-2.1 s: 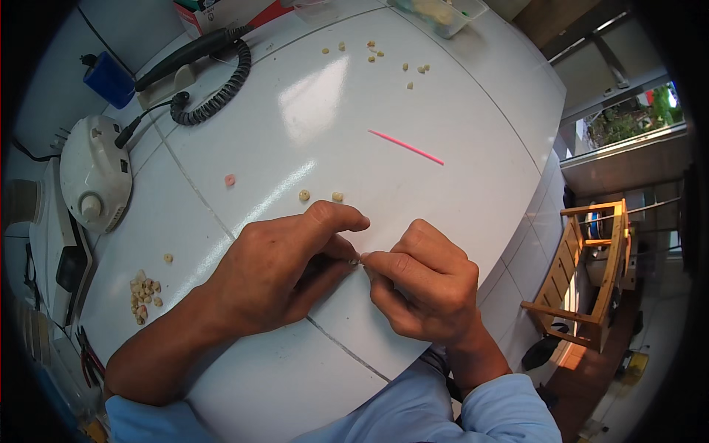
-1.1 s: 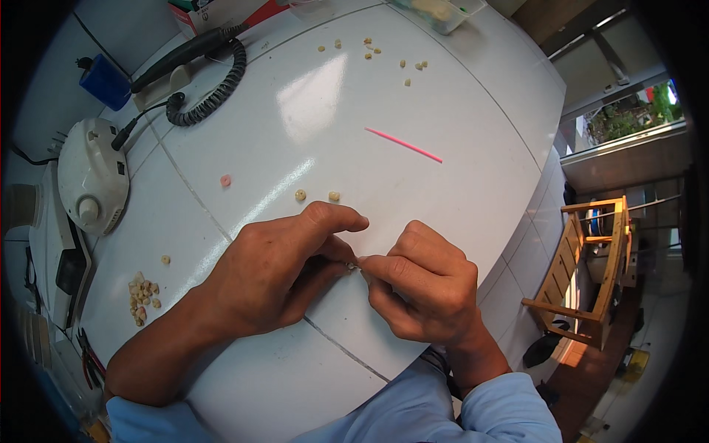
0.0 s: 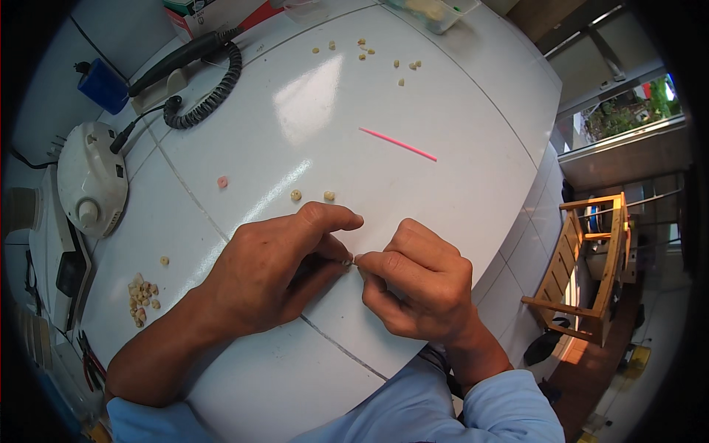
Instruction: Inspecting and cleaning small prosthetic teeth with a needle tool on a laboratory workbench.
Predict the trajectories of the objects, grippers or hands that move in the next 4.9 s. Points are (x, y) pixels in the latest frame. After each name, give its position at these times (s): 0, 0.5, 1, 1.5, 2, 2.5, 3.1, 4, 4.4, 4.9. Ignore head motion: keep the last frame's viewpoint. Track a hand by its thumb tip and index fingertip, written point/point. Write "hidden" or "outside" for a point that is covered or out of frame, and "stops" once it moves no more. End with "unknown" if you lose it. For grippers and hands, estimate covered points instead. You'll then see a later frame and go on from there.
right hand: (370, 275)/(367, 265) (368, 271)/(367, 263) (368, 273)/(363, 266) (368, 268)/(367, 260) (382, 266)/(373, 253) (369, 269)/(366, 262) (363, 273)/(360, 264) (367, 272)/(365, 267) stops

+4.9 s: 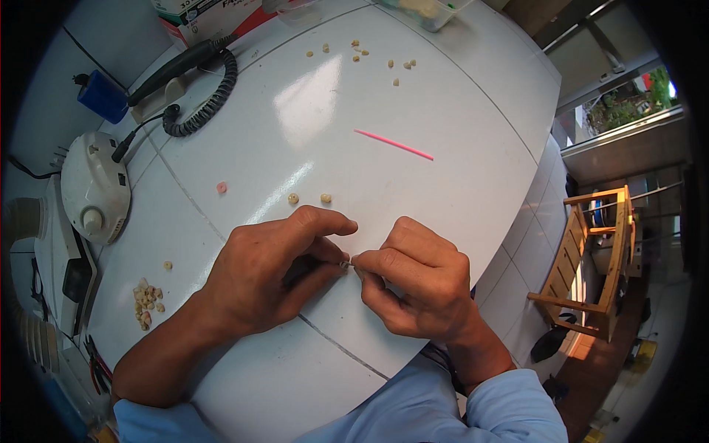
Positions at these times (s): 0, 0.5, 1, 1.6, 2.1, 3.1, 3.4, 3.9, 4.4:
right hand: (368, 272)/(364, 263) (370, 273)/(366, 266) (373, 273)/(370, 268) (373, 273)/(366, 264) (372, 274)/(368, 268) (381, 272)/(375, 266) (365, 264)/(369, 265) (360, 254)/(357, 251) (362, 260)/(363, 259)

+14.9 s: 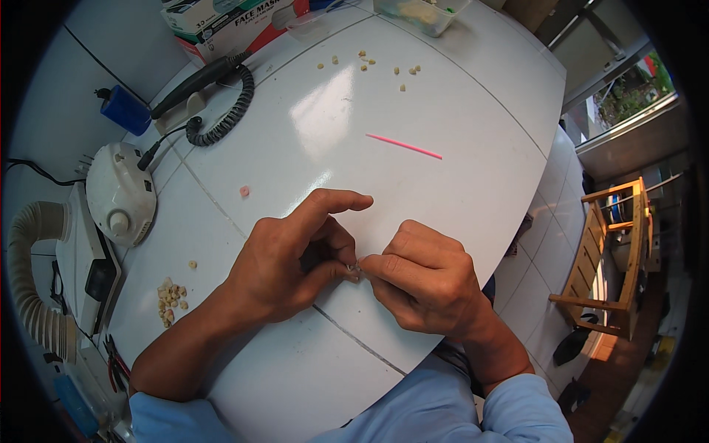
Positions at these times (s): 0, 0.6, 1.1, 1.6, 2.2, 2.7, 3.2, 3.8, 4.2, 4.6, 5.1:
thin metal needle tool: (359, 267) (360, 271) (361, 271) (359, 266) (362, 264) (361, 262) (361, 264) (364, 264) (364, 263) (373, 255) (379, 243)
left hand: (341, 266)/(361, 203) (344, 272)/(363, 204) (344, 270)/(361, 208) (345, 263)/(355, 212) (342, 262)/(354, 220) (341, 265)/(348, 213) (348, 264)/(348, 206) (343, 262)/(348, 215) (342, 260)/(348, 216) (339, 258)/(354, 243) (334, 258)/(347, 252)
right hand: (377, 275)/(382, 276) (377, 277)/(379, 276) (387, 277)/(375, 270) (380, 273)/(380, 268) (381, 270)/(381, 262) (376, 269)/(382, 268) (377, 270)/(382, 271) (383, 269)/(379, 266) (380, 269)/(380, 265) (389, 263)/(391, 258) (385, 252)/(388, 234)

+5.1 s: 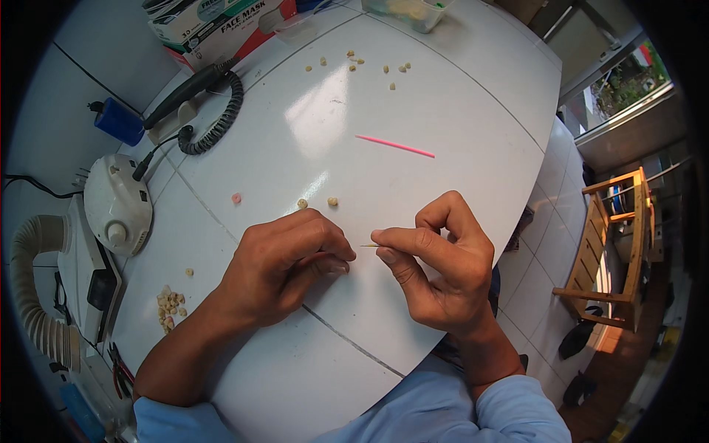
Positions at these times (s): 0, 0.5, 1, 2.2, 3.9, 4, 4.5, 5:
small ivory prosthetic tooth: (345, 257) (343, 255) (343, 256) (349, 264) (312, 215) (313, 219) (317, 222) (318, 223)
thin metal needle tool: (371, 246) (363, 245) (360, 255) (356, 263) (325, 192) (320, 204) (319, 214) (319, 216)
left hand: (328, 262)/(341, 256) (332, 259)/(344, 245) (330, 257)/(338, 249) (344, 268)/(343, 257) (301, 223)/(300, 213) (302, 226)/(301, 217) (320, 230)/(308, 218) (320, 232)/(306, 221)
right hand: (378, 255)/(380, 237) (384, 249)/(372, 236) (382, 257)/(376, 248) (374, 271)/(371, 261) (351, 176)/(343, 170) (352, 192)/(333, 188) (350, 203)/(332, 204) (353, 208)/(334, 207)

